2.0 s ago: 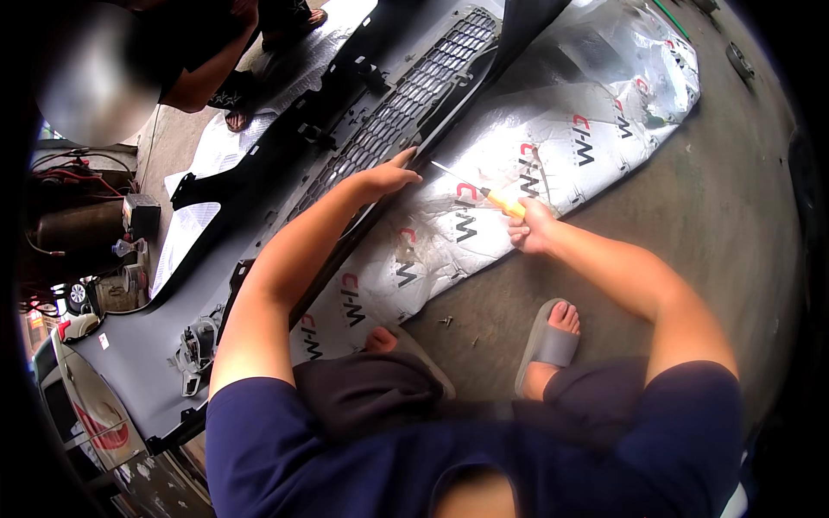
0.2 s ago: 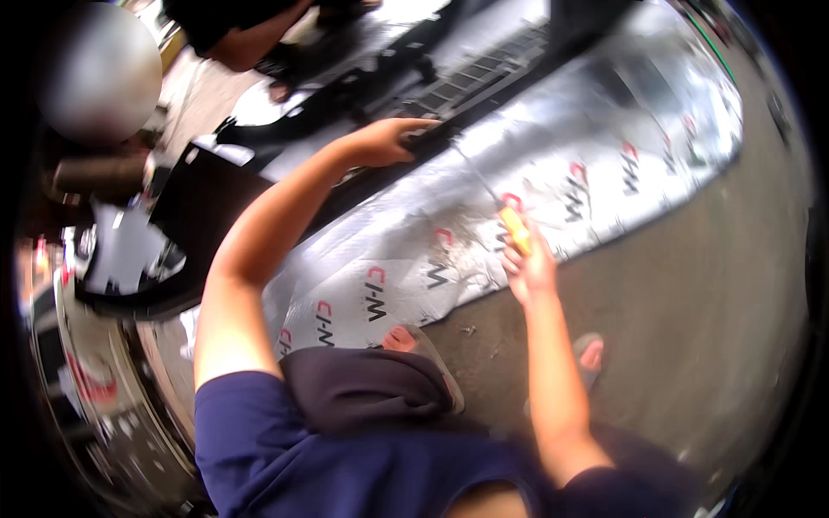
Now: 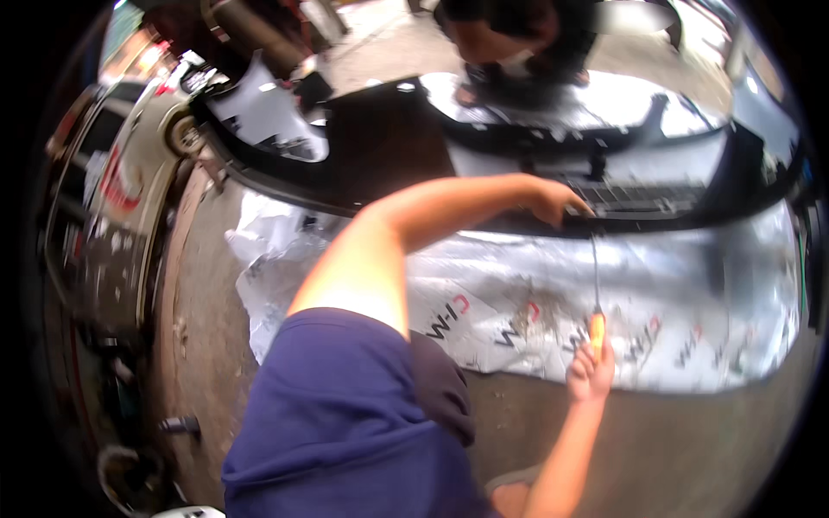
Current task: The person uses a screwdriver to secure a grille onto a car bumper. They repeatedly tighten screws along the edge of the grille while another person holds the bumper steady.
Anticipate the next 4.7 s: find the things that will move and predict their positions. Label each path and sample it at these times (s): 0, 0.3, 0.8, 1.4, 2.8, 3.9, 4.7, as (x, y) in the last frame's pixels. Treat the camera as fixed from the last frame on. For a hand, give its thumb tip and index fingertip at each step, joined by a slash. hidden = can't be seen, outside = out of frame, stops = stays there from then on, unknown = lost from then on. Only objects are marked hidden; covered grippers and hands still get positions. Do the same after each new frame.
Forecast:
yellow-handled screwdriver: (597, 311) (605, 309) (598, 300) (600, 305) (602, 305) (599, 300) (614, 312)
black car bumper with grille: (544, 181) (545, 206) (568, 192) (572, 197) (567, 195) stops
left hand: (562, 234)/(597, 224) (553, 227)/(586, 211) (545, 223)/(578, 208) (543, 229)/(580, 213) (568, 203)/(593, 209) (592, 207)/(600, 194) (569, 227)/(589, 189)
right hand: (611, 348)/(603, 334) (593, 330)/(598, 316) (601, 322)/(597, 313) (611, 326)/(594, 314) (596, 330)/(611, 315) (605, 324)/(596, 313) (610, 334)/(605, 323)

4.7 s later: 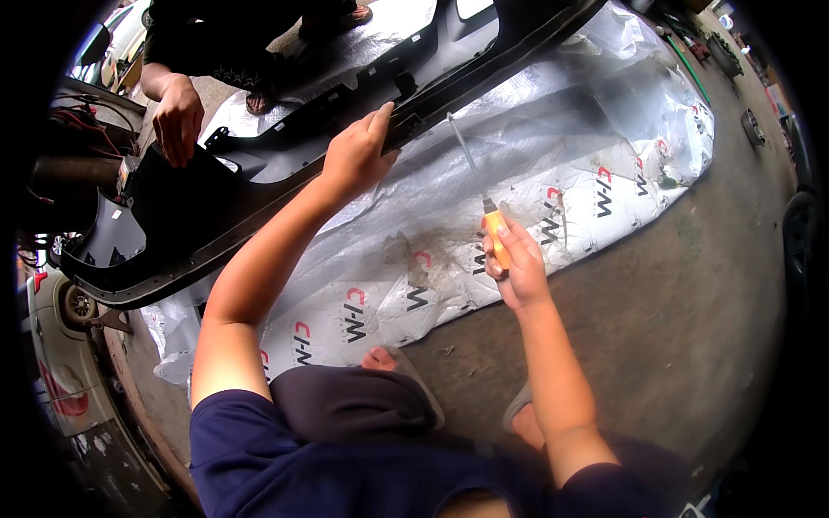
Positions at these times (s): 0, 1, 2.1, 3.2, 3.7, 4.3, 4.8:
yellow-handled screwdriver: (488, 205) (459, 119) (456, 115) (450, 115) (475, 143) (507, 238) (510, 264)
left hand: (393, 150)/(390, 103) (389, 158)/(389, 136) (386, 161)/(382, 137) (386, 166)/(386, 144) (375, 147)/(374, 122) (363, 113)/(378, 106) (371, 113)/(373, 112)
right hand: (496, 229)/(486, 219) (429, 112)/(438, 123) (432, 115)/(435, 118) (418, 116)/(427, 120) (453, 144)/(456, 151) (491, 236)/(494, 243) (494, 267)/(496, 273)

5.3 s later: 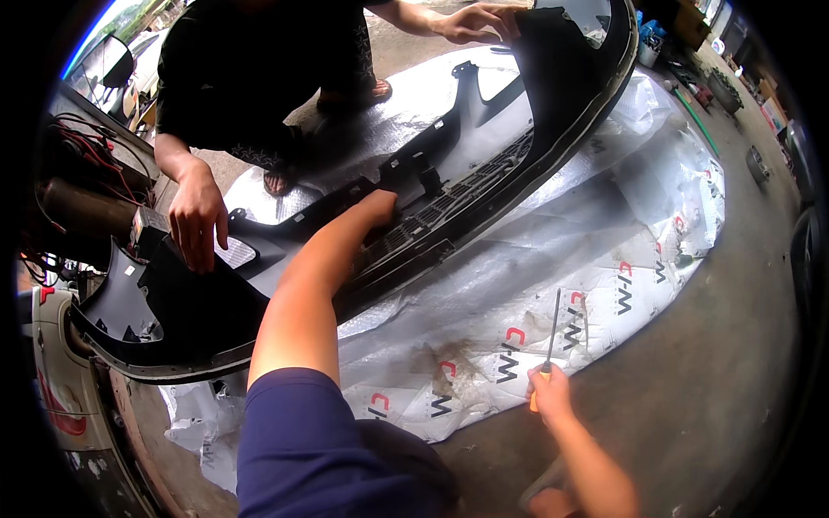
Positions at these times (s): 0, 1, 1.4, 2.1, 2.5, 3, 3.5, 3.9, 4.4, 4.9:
yellow-handled screwdriver: (547, 364) (618, 360) (627, 387) (615, 379) (590, 344) (520, 353) (540, 371) (523, 362) (520, 354) (537, 359)
small metal screw: hidden hidden hidden hidden hidden (417, 349) (440, 295) (429, 295) (435, 272) (483, 290)
left hand: (388, 209)/(392, 207) (380, 183)/(393, 173) (403, 192)/(404, 169) (403, 182)/(398, 174) (372, 134)/(372, 129) (420, 335)/(428, 326) (434, 293)/(459, 291) (421, 281)/(441, 278) (418, 263)/(440, 258) (478, 310)/(501, 290)
right hand: (530, 371)/(533, 374) (615, 385)/(620, 384) (620, 408)/(625, 408) (613, 399)/(619, 396) (585, 365)/(588, 360) (529, 380)/(525, 350) (552, 401)/(541, 365) (537, 395)/(526, 358) (534, 391)/(520, 354) (530, 395)/(525, 376)

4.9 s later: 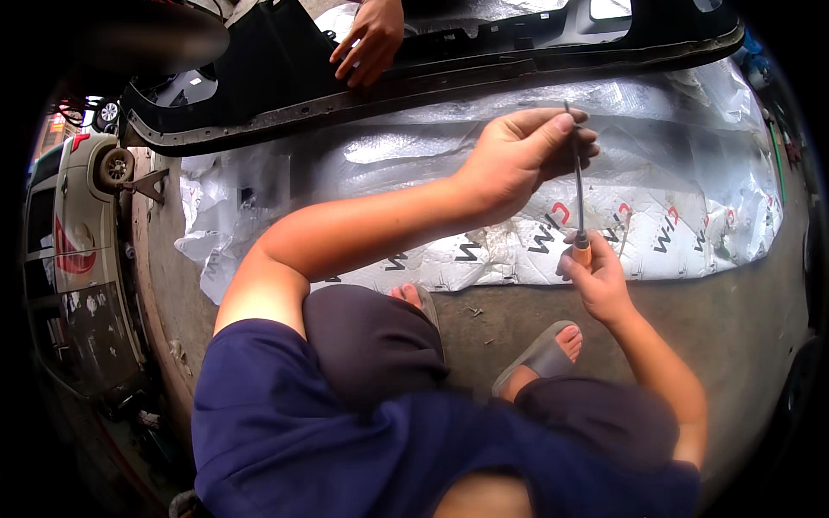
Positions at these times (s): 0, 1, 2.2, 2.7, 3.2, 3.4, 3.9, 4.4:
yellow-handled screwdriver: (582, 228) (599, 234) (595, 220) (590, 220) (585, 199) (584, 193) (573, 179) (600, 171)
black car bumper with grille: (460, 65) (455, 49) (487, 58) (491, 55) (484, 58) (485, 55) (484, 58) (478, 64)
small metal screw: (567, 107) (641, 158) (620, 123) (609, 119) (569, 86) (553, 79) (533, 80) hidden
left hand: (560, 118)/(581, 119) (473, 86)/(481, 52) (488, 89)/(505, 60) (490, 93)/(507, 66) (489, 95)/(504, 66) (490, 95)/(503, 69) (494, 91)/(504, 55) (483, 74)/(493, 39)
right hand: (564, 262)/(565, 242) (569, 262)/(574, 256) (569, 249)/(575, 244) (570, 250)/(572, 244) (577, 231)/(575, 213) (579, 223)/(578, 200) (576, 206)/(575, 188) (600, 195)/(598, 176)

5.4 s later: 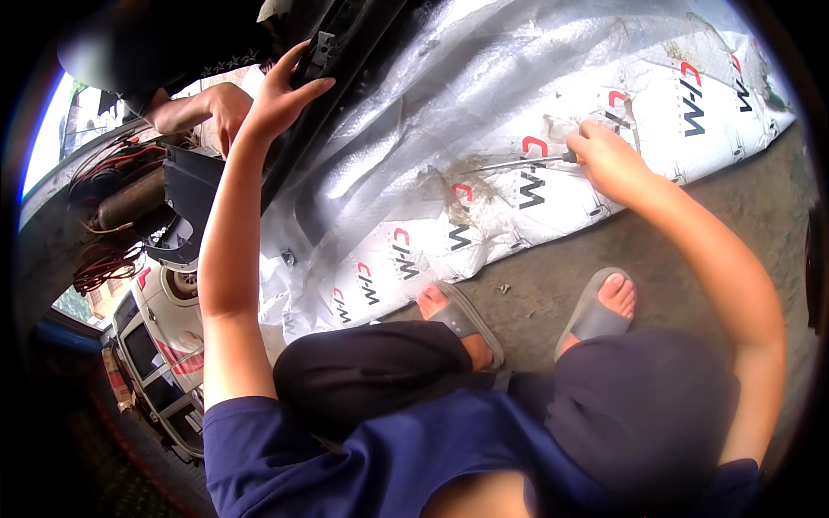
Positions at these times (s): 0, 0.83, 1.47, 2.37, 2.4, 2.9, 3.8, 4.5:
left hand: (328, 82)/(313, 45) (331, 86)/(317, 40) (327, 88)/(327, 49) (323, 74)/(305, 38) (324, 74)/(305, 37) (321, 65)/(304, 30) (330, 80)/(316, 38) (340, 86)/(323, 44)
right hand: (584, 157)/(579, 151) (347, 32)/(344, 31) (351, 26)/(353, 29) (347, 27)/(347, 29) (347, 27)/(347, 29) (347, 29)/(348, 32) (337, 51)/(336, 25) (346, 31)/(342, 26)

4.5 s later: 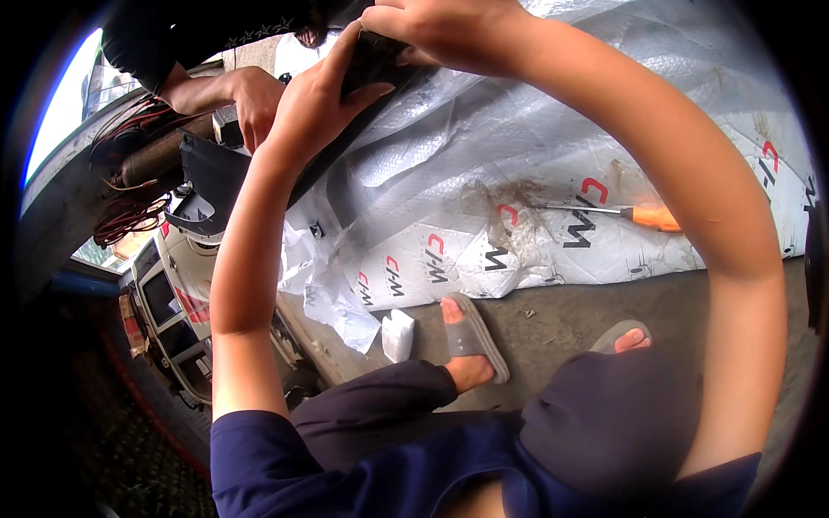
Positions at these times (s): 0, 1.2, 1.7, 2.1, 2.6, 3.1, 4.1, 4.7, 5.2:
yellow-handled screwdriver: (622, 211) (622, 211) (622, 211) (622, 211) (622, 211) (622, 211) (625, 201) (631, 172) (506, 63)
black car bumper with grille: (350, 78) (353, 83) (377, 74) (384, 57) (354, 45) (352, 46) (338, 70) (351, 45) (376, 21)
left hand: (383, 85)/(365, 32) (385, 67)/(379, 37) (413, 59)/(403, 25) (413, 54)/(406, 20) (372, 44)/(377, 18) (372, 44)/(374, 20) (357, 16)/(366, 1) (370, 28)/(369, 1) (388, 25)/(396, 2)
right hand: (395, 27)/(389, 20) (412, 41)/(401, 16) (500, 40)/outside (540, 49)/(524, 3) (408, 20)/outside (406, 16)/outside (663, 227)/(657, 200) (656, 212)/(658, 177) (625, 107)/(619, 37)

